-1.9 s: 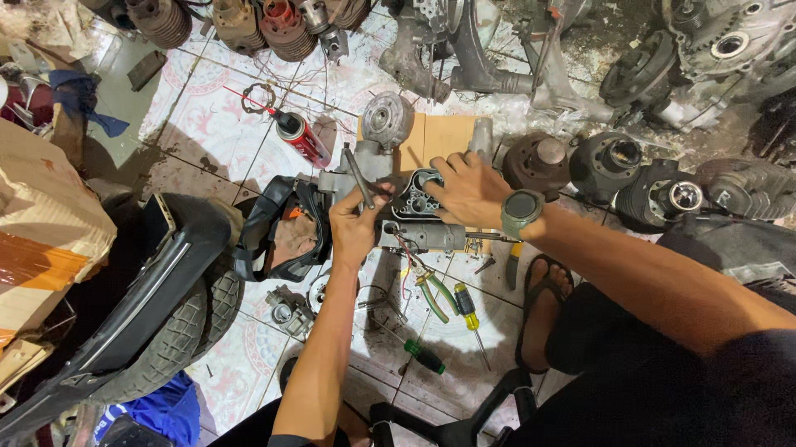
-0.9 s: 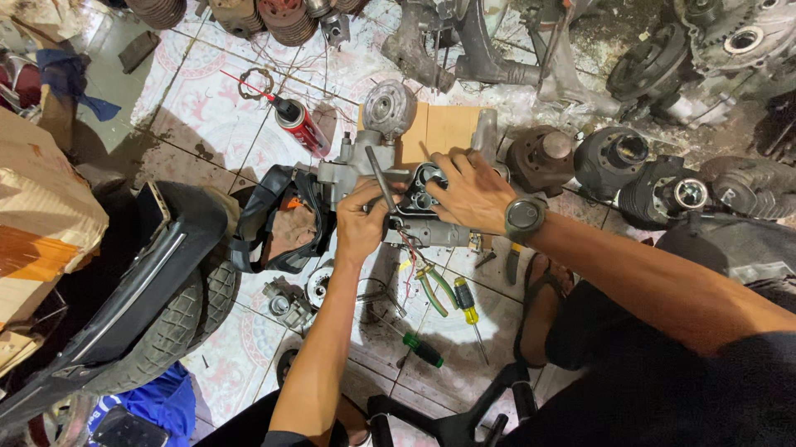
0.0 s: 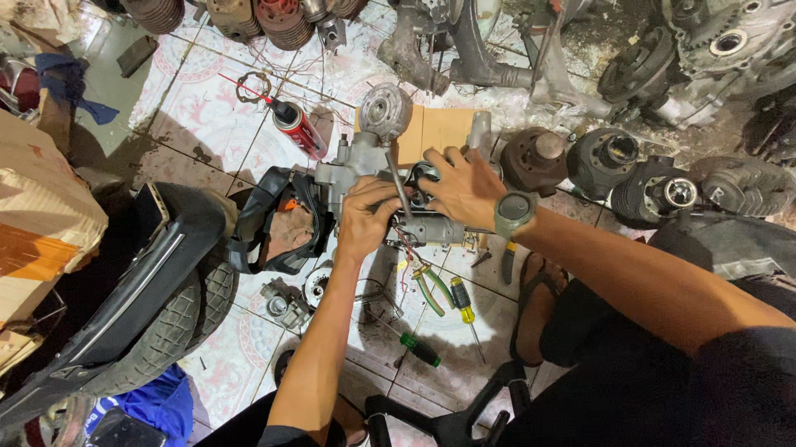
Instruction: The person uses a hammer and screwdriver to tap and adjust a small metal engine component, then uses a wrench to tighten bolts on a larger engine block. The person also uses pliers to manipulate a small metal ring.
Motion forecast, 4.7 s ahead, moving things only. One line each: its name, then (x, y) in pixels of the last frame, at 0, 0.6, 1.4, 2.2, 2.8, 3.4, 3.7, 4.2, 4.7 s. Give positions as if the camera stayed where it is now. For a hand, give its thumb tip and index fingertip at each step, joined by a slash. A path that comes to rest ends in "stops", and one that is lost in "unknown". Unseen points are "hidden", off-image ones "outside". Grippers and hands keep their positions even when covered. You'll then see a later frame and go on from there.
metal T-handle socket wrench: (399, 186) (396, 193) (392, 195) (405, 198) (390, 198) (388, 203) stops
left hand: (406, 197)/(410, 192) (411, 203)/(410, 195) (408, 203)/(408, 200) (407, 204)/(408, 198) (403, 204)/(406, 202) (407, 209)/(405, 201) stops
right hand: (432, 202)/(422, 179) (419, 210)/(410, 187) (408, 207)/(436, 202) (404, 186)/(418, 191) (408, 195)/(431, 207) (406, 203)/(398, 193) (404, 199)/(422, 202) (425, 200)/(406, 200) (410, 200)/(413, 197)

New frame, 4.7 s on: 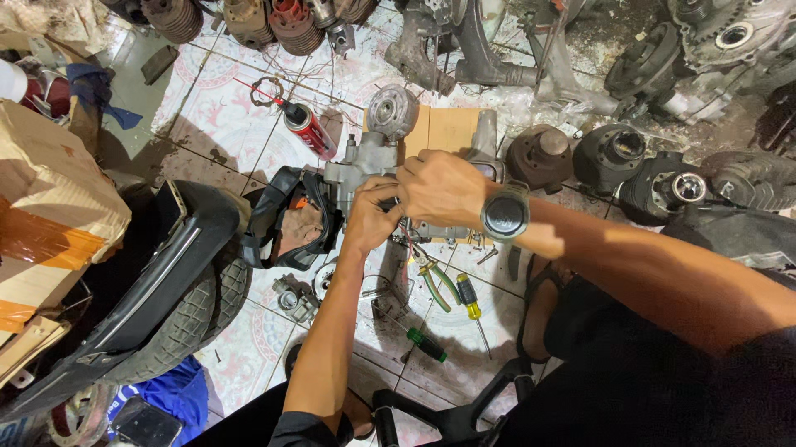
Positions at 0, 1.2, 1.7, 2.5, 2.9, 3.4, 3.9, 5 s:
metal T-handle socket wrench: (389, 202) (390, 214) (393, 209) (413, 176) (374, 146) (369, 145) (382, 149) (375, 147)
grey aluminium engine crankcase: (408, 196) (402, 195) (404, 198) (415, 196) (425, 183) (420, 184) stops
left hand: (411, 205)/(409, 200) (418, 222)/(402, 193) (418, 218)/(403, 192) (411, 187)/(410, 174) (385, 171)/(382, 180) (378, 165)/(378, 177) (384, 167)/(385, 179) (375, 169)/(381, 178)
right hand: (411, 194)/(414, 191) (399, 192)/(405, 191) (401, 190)/(407, 191) (422, 178)/(414, 162) (494, 223)/(471, 200) (478, 216)/(467, 201) (473, 210)/(473, 205) (472, 208)/(470, 207)

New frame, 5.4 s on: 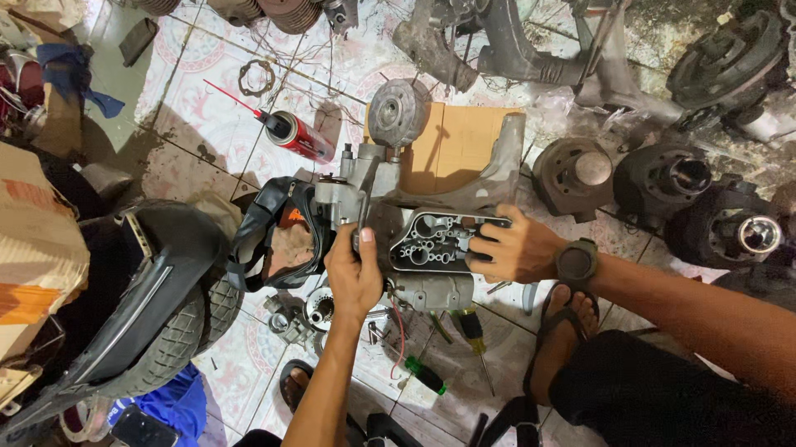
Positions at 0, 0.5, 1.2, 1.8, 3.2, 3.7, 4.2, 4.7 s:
right hand: (477, 265)/(476, 261) (481, 265)/(477, 260) (478, 265)/(477, 260) (478, 263)/(479, 260) (476, 267)/(483, 258) (477, 265)/(480, 257) (484, 269)/(488, 251) (487, 257)/(493, 237)

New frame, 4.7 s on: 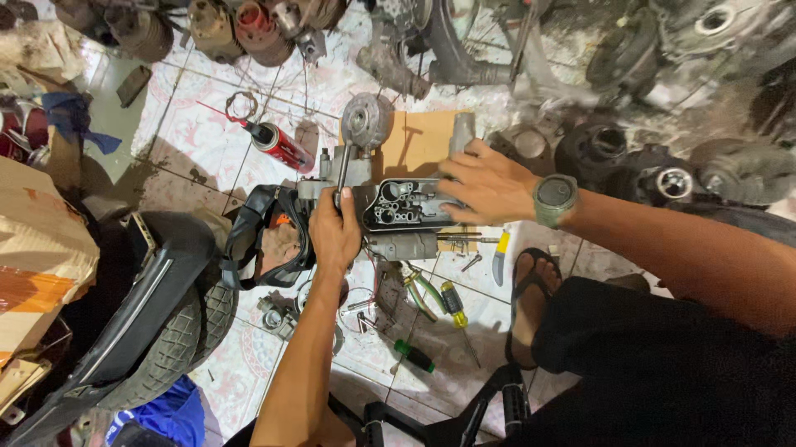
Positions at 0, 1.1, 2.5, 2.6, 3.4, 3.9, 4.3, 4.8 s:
metal T-handle socket wrench: (342, 174) (471, 301) (483, 305) (483, 305) (483, 305) (483, 305) hidden hidden
yellow utility knife: (500, 258) (500, 258) (500, 258) (500, 258) (448, 317) (309, 413) (292, 376) (307, 353)
left hand: (344, 191)/(343, 197) (407, 362)/(402, 349) (404, 355)/(404, 347) (402, 357)/(401, 352) (391, 361)/(390, 355) (363, 366)/(356, 359) (337, 359)/(297, 355) (348, 347)/(306, 342)
right hand: (443, 204)/(446, 189) (462, 282)/(474, 293) (476, 284)/(486, 276) (489, 261)/(500, 248) (448, 308)/(466, 291) (365, 365)/(367, 335) (354, 348)/(364, 320) (372, 337)/(372, 313)

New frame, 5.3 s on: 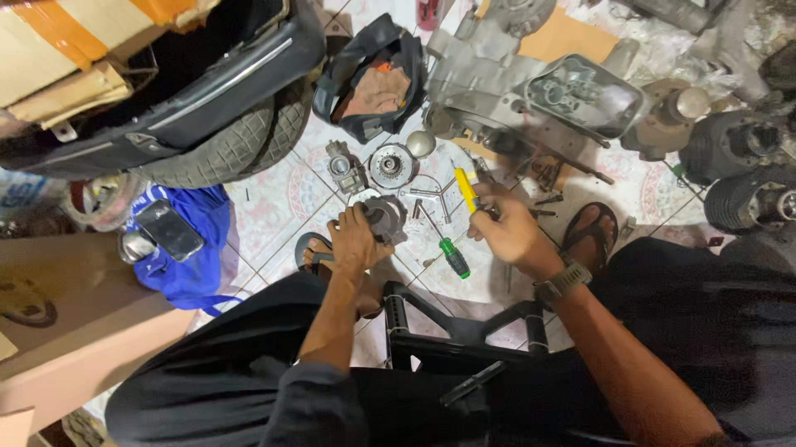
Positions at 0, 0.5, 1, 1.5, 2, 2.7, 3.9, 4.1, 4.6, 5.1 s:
yellow utility knife: (468, 194) (508, 213) (533, 238) (613, 244) (635, 296) (627, 409) outside outside outside (509, 446)
flat metal clutch plate ring: (381, 219) (415, 239) (450, 266) (458, 292) (454, 272) (474, 261) (448, 254) (441, 268) stops
left hand: (389, 251)/(358, 205) (428, 287)/(391, 208) (456, 326)/(425, 225) (443, 272)/(475, 265) (415, 254)/(446, 240) (438, 254)/(464, 226) (401, 257)/(423, 237) (379, 279)/(411, 273) (386, 279)/(408, 256) (387, 276)/(411, 258)
right hand: (478, 216)/(476, 195) (486, 231)/(486, 207) (494, 259)/(493, 240) (584, 221)/(539, 227) (647, 267)/(607, 202) (558, 328)/(572, 289) (489, 321)/(511, 296) (465, 326)/(502, 303) (449, 348)/(474, 316) (448, 330)/(467, 298)

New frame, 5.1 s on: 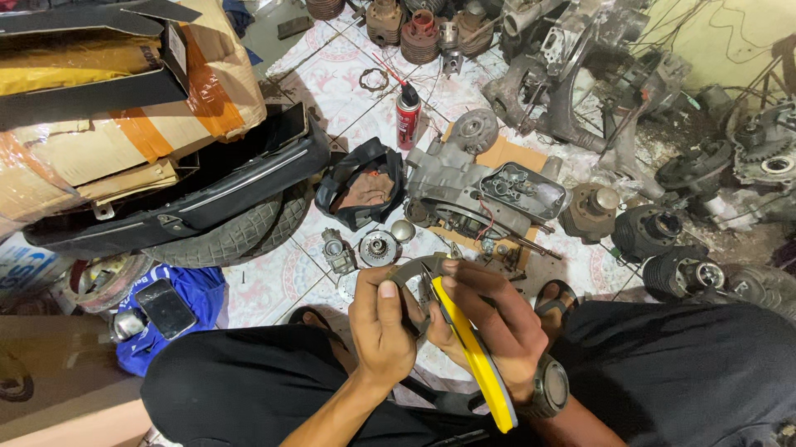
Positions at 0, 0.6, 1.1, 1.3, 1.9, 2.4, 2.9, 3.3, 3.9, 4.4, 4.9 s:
yellow utility knife: (475, 350) (472, 350) (472, 351) (471, 352) (464, 356) (463, 359) (465, 362) (468, 364) (482, 353) (478, 348) (476, 349)

